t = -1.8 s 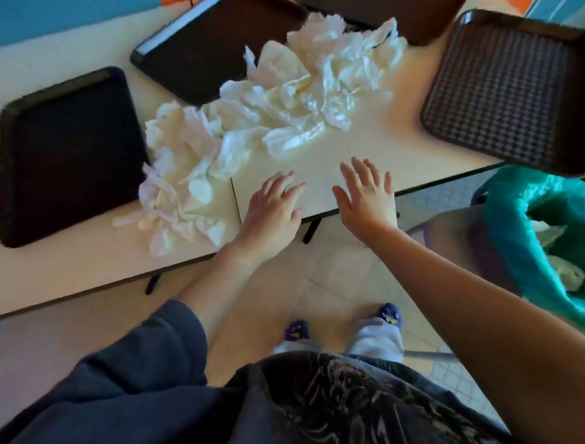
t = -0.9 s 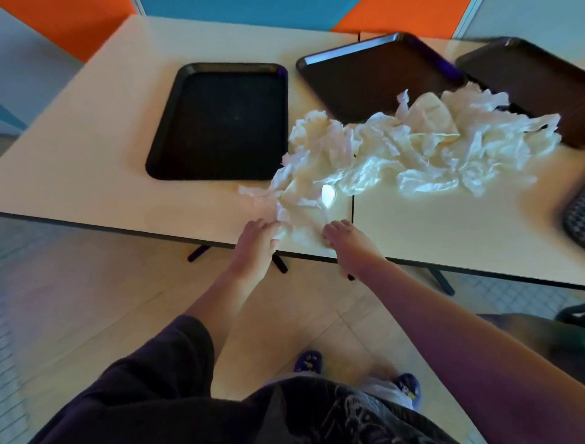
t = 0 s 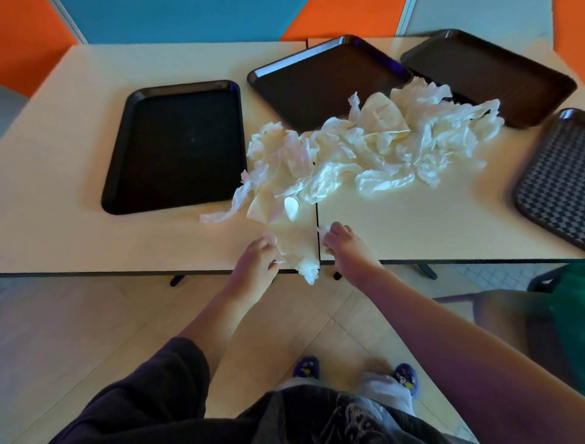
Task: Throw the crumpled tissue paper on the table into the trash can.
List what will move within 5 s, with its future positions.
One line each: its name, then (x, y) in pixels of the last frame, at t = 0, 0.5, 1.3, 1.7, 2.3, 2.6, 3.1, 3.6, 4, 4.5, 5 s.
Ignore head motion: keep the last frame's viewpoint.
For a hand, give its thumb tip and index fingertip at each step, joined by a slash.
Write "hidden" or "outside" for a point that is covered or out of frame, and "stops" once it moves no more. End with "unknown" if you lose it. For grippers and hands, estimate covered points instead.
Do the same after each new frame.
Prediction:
crumpled white tissue: (300, 263) (416, 256) outside outside hidden hidden hidden hidden hidden hidden hidden
crumpled white tissue: (324, 233) (452, 286) outside outside hidden hidden hidden hidden hidden hidden hidden
twisted white tissue strip: (233, 205) (233, 205) (233, 205) (233, 205) (233, 205) (233, 205) (233, 205) (239, 193) (257, 169) (426, 199) outside
rolled cream tissue: (277, 207) (277, 207) (277, 207) (277, 207) (277, 207) (277, 207) (277, 207) (287, 209) (293, 185) (464, 174) outside
left hand: (270, 263)/(273, 264) (392, 249)/(390, 250) outside outside (581, 224)/outside (415, 193)/(420, 181) (250, 197)/(253, 191) (233, 217)/(243, 208) (258, 184)/(258, 184) (416, 163)/(420, 158) outside
right hand: (341, 249)/(329, 246) (460, 252)/(441, 237) outside outside outside (443, 206)/(446, 191) (296, 206)/(295, 183) (294, 226)/(291, 207) (307, 200)/(303, 188) (474, 205)/(478, 190) outside

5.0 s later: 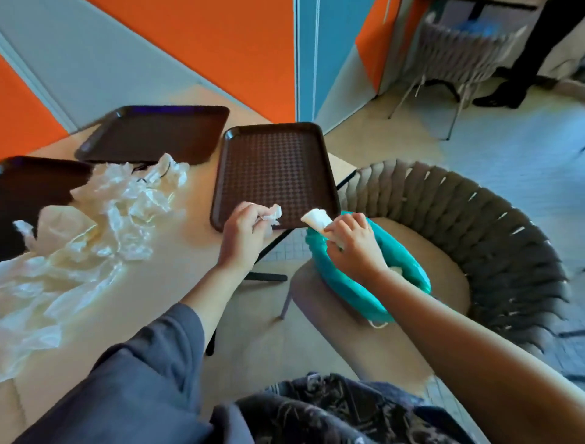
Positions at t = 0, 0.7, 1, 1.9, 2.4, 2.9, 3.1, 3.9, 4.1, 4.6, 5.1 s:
twisted white tissue strip: (271, 215) (363, 249) hidden hidden hidden hidden hidden hidden hidden hidden hidden
rolled cream tissue: (318, 221) (384, 276) hidden hidden hidden hidden hidden hidden hidden hidden hidden
crumpled white tissue wad: outside outside outside outside outside outside outside outside (16, 385) (55, 310) (290, 271)
large crumpled white tissue: hidden hidden hidden outside outside outside outside (31, 342) (48, 329) (189, 276) (354, 252)
left hand: (261, 223)/(268, 217) (336, 232)/(353, 216) (290, 227)/(303, 218) outside outside outside outside (14, 419)/outside (40, 397)/(13, 408) (85, 316)/(79, 318) (295, 254)/(289, 252)
right hand: (331, 246)/(329, 235) (398, 247)/(396, 229) (344, 230)/(339, 217) (18, 375)/outside (25, 366)/(9, 364) (43, 383)/(27, 375) (45, 403)/(33, 374) (98, 318)/(81, 314) (119, 311)/(107, 307) (214, 284)/(213, 273) (364, 255)/(365, 250)

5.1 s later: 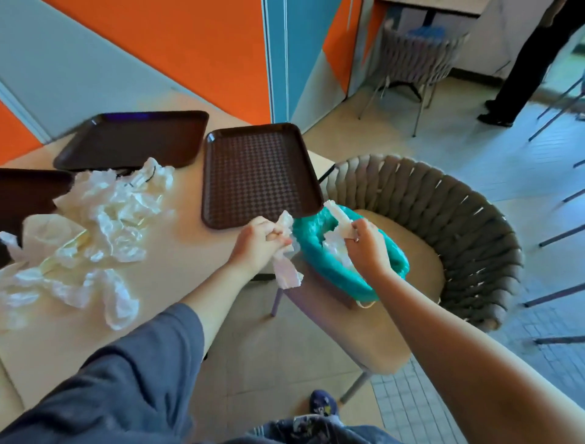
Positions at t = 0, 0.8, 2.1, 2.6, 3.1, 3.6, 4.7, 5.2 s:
crumpled white tissue wad: (285, 252) (363, 237) hidden hidden hidden hidden hidden hidden
large crumpled white tissue: (339, 233) (374, 257) hidden hidden hidden hidden hidden hidden
crumpled white tissue: outside outside outside outside (45, 308) (226, 226) (346, 258) hidden
crumpled white tissue: (119, 300) (119, 300) (119, 300) (116, 298) (163, 299) (294, 248) (355, 272) hidden
left hand: (288, 238)/(281, 237) (349, 234)/(352, 221) (10, 366)/(9, 346) outside (32, 306)/(34, 300) (224, 230)/(229, 230) (338, 256)/(335, 261) (335, 237)/(336, 238)
right hand: (349, 235)/(349, 230) (410, 266)/(395, 255) (125, 305)/(111, 279) (129, 316)/(126, 312) (178, 289)/(169, 284) (303, 233)/(299, 236) (347, 266)/(352, 259) (362, 240)/(356, 233)

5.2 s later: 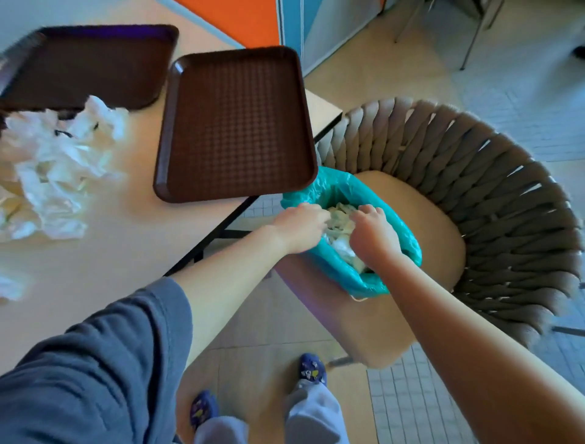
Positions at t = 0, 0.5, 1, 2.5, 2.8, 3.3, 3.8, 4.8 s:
crumpled white tissue: outside outside outside (37, 319) (155, 263) (325, 210) (353, 209) hidden
small white tissue: (9, 288) (9, 288) (9, 288) (94, 306) (207, 250) (378, 232) (375, 248) hidden
left hand: (322, 223)/(324, 221) (109, 265)/(117, 240) outside outside/(1, 332) (118, 261)/(137, 256) (318, 204)/(314, 198) (340, 207)/(346, 182) outside
right hand: (359, 228)/(353, 215) (163, 235)/(157, 208) outside (86, 306)/(82, 306) (205, 260)/(193, 225) (390, 238)/(380, 225) (409, 258)/(394, 241) (57, 288)/(61, 262)

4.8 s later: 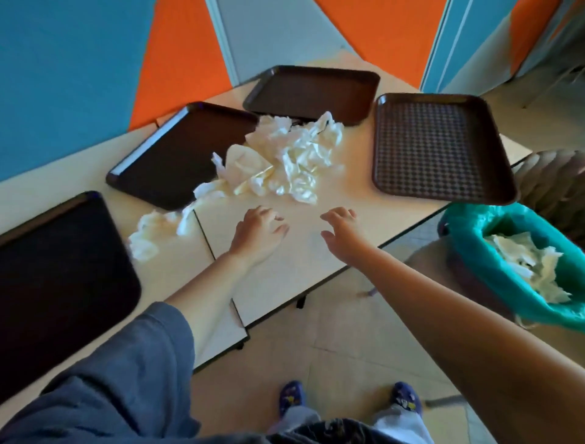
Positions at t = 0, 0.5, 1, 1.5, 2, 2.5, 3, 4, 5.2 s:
crumpled white tissue: (149, 235) (149, 235) (148, 215) (159, 216) (222, 229) (382, 208) (527, 218) (510, 275) hidden
long white tissue strip: (201, 199) (201, 199) (201, 199) (201, 188) (251, 213) (422, 206) outside (525, 277) hidden
left hand: (286, 223)/(281, 217) (169, 236)/(163, 220) (173, 219)/(168, 209) (174, 227)/(171, 225) (217, 241)/(221, 237) (374, 219)/(375, 211) (513, 228)/(512, 220) (503, 260)/(510, 265) (285, 204)/(283, 194)
right hand: (324, 230)/(322, 214) (218, 237)/(222, 214) (171, 231)/(174, 214) (212, 214)/(210, 213) (272, 224)/(264, 225) (437, 209)/(423, 209) outside/(579, 239) (515, 281)/(509, 278) (337, 200)/(337, 185)

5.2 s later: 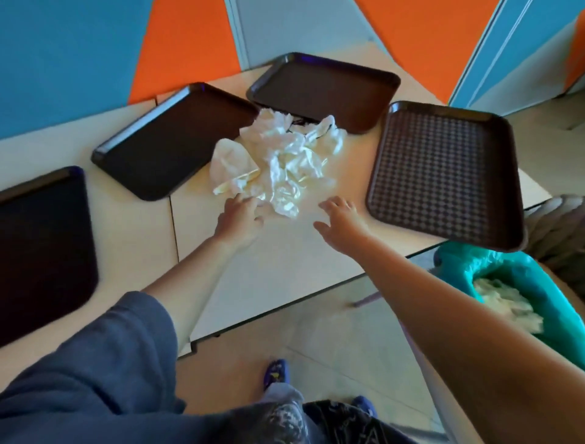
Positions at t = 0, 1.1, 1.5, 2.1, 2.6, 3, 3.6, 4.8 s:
crumpled white tissue: (259, 194) (254, 206) (276, 220) (394, 229) (524, 284) (553, 299) (521, 314) hidden
crumpled white tissue: (286, 199) (301, 211) (331, 222) (443, 244) (523, 320) (529, 339) (538, 336) hidden
left hand: (259, 216)/(261, 204) (256, 227)/(261, 219) (262, 239)/(265, 234) (375, 237)/(387, 227) (497, 266)/(509, 267) (536, 283)/(533, 293) (520, 292)/(528, 293) (269, 164)/(274, 145)
right hand: (315, 221)/(320, 203) (308, 238)/(304, 222) (332, 257)/(325, 258) (431, 262)/(418, 246) (529, 323)/(523, 311) (530, 344)/(526, 347) (565, 328)/(546, 317) (309, 180)/(315, 151)

